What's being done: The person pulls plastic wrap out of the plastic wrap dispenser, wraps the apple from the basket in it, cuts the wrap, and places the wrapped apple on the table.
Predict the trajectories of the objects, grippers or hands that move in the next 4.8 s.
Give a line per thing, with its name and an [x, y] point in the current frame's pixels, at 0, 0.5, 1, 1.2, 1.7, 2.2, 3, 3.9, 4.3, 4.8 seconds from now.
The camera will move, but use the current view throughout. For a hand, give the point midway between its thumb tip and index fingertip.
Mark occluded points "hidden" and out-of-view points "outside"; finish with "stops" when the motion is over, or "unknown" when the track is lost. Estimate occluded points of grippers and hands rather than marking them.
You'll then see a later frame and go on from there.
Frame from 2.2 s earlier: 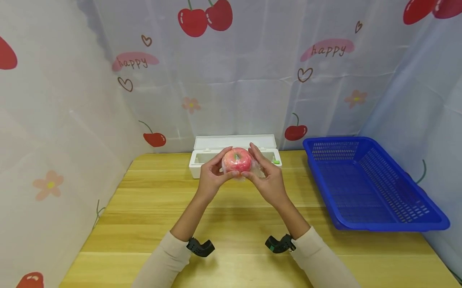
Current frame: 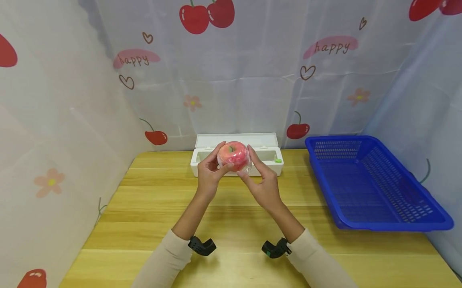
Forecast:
red apple in clear plastic wrap: [233, 156] [238, 161] [238, 163] [237, 163] [239, 163] stops

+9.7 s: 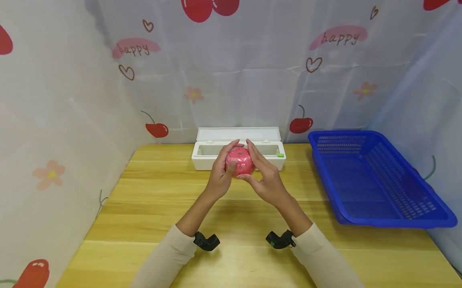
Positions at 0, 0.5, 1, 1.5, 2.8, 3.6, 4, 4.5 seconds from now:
left hand: [242, 151] [239, 150] [240, 152] [243, 155] [236, 151] [236, 152] [237, 153] [230, 146]

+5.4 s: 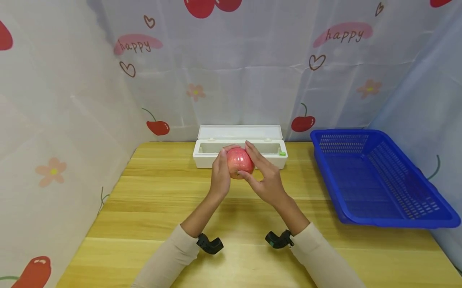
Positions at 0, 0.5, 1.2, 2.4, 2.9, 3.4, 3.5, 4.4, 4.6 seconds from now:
red apple in clear plastic wrap: [239, 162] [245, 166] [245, 167] [244, 168] [243, 167] [250, 168] [250, 169] [241, 170] [240, 166]
left hand: [234, 148] [242, 153] [247, 153] [241, 153] [240, 151] [250, 162] [249, 162] [234, 158] [232, 154]
right hand: [244, 160] [249, 159] [248, 157] [250, 158] [249, 157] [258, 158] [258, 158] [246, 160] [246, 158]

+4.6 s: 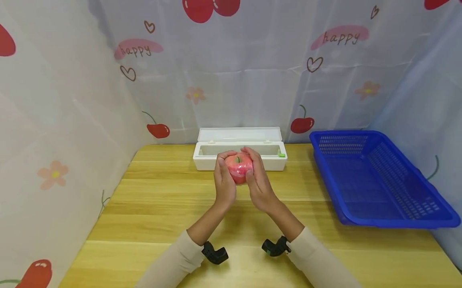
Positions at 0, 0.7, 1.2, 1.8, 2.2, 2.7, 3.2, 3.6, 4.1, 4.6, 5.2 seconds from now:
left hand: [231, 155] [230, 150] [231, 150] [235, 148] [234, 149] [239, 149] [235, 147] [240, 153] [237, 148] [243, 154] [244, 157]
right hand: [245, 159] [243, 165] [242, 166] [243, 165] [243, 165] [241, 168] [242, 169] [245, 167] [244, 165] [244, 166] [246, 162]

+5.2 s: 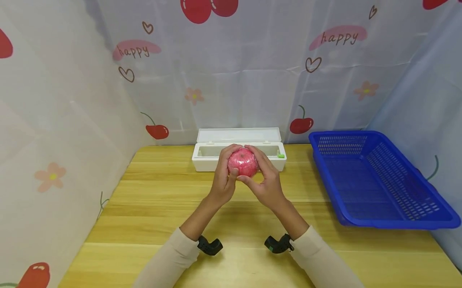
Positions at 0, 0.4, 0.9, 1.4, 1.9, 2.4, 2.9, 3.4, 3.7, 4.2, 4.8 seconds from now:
red apple in clear plastic wrap: [243, 163] [241, 164] [239, 163] [238, 171] [235, 168] [248, 162] [242, 161] [244, 167] [246, 169] [246, 172] [244, 173]
left hand: [242, 158] [240, 157] [238, 154] [233, 153] [227, 151] [247, 156] [241, 154] [242, 160] [241, 168] stops
right hand: [245, 162] [243, 163] [246, 161] [239, 165] [238, 168] [253, 154] [251, 158] [251, 167] [252, 168] [252, 170] [250, 172]

